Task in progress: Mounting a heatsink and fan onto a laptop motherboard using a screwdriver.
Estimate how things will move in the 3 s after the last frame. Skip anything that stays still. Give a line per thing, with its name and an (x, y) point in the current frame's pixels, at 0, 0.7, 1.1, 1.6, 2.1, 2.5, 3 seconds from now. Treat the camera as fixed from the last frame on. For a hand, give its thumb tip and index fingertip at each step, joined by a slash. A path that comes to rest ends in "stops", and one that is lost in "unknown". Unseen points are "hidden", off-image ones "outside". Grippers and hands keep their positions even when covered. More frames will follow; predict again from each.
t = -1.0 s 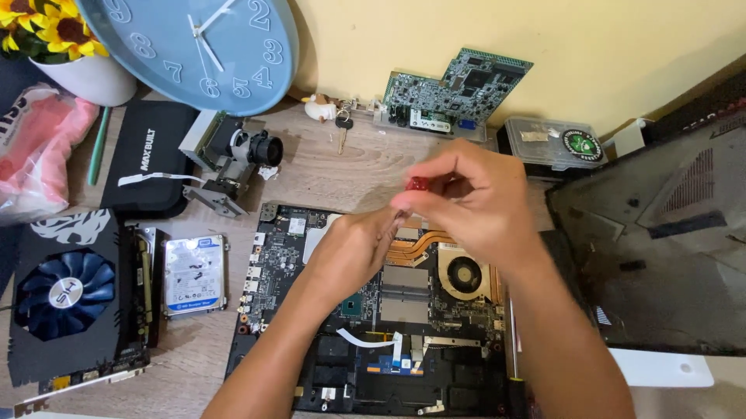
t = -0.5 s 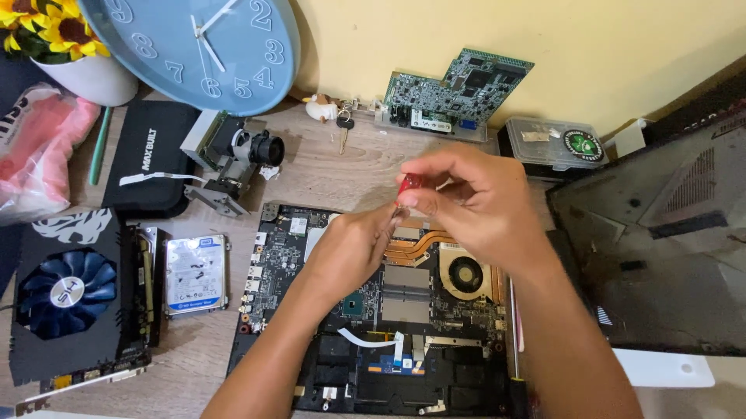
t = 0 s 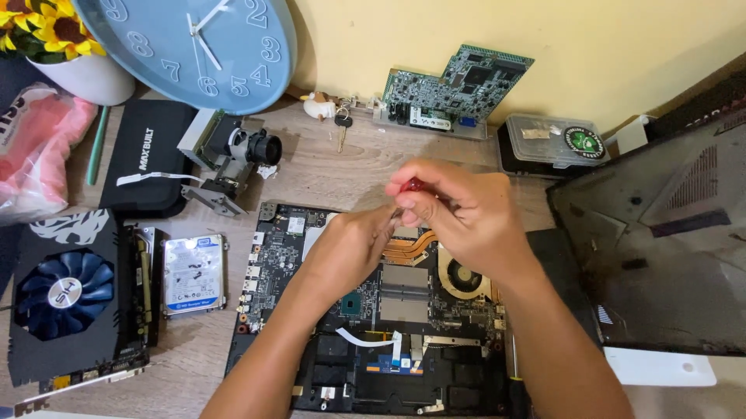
red-handled screwdriver: (407, 196) (553, 237) (560, 235) (589, 244) (606, 311) (609, 326) (598, 312)
left hand: (389, 227)/(405, 215) (186, 271)/(187, 286) (182, 267)/(189, 270) (186, 260)/(183, 257) (368, 311)/(370, 294) (392, 305)/(389, 287) (386, 306)/(386, 288)
right hand: (402, 199)/(393, 188) (619, 236)/(614, 196) (637, 237)/(637, 199) (691, 254)/(686, 213) (633, 318)/(664, 306) (705, 360)/(732, 320) outside/(737, 306)

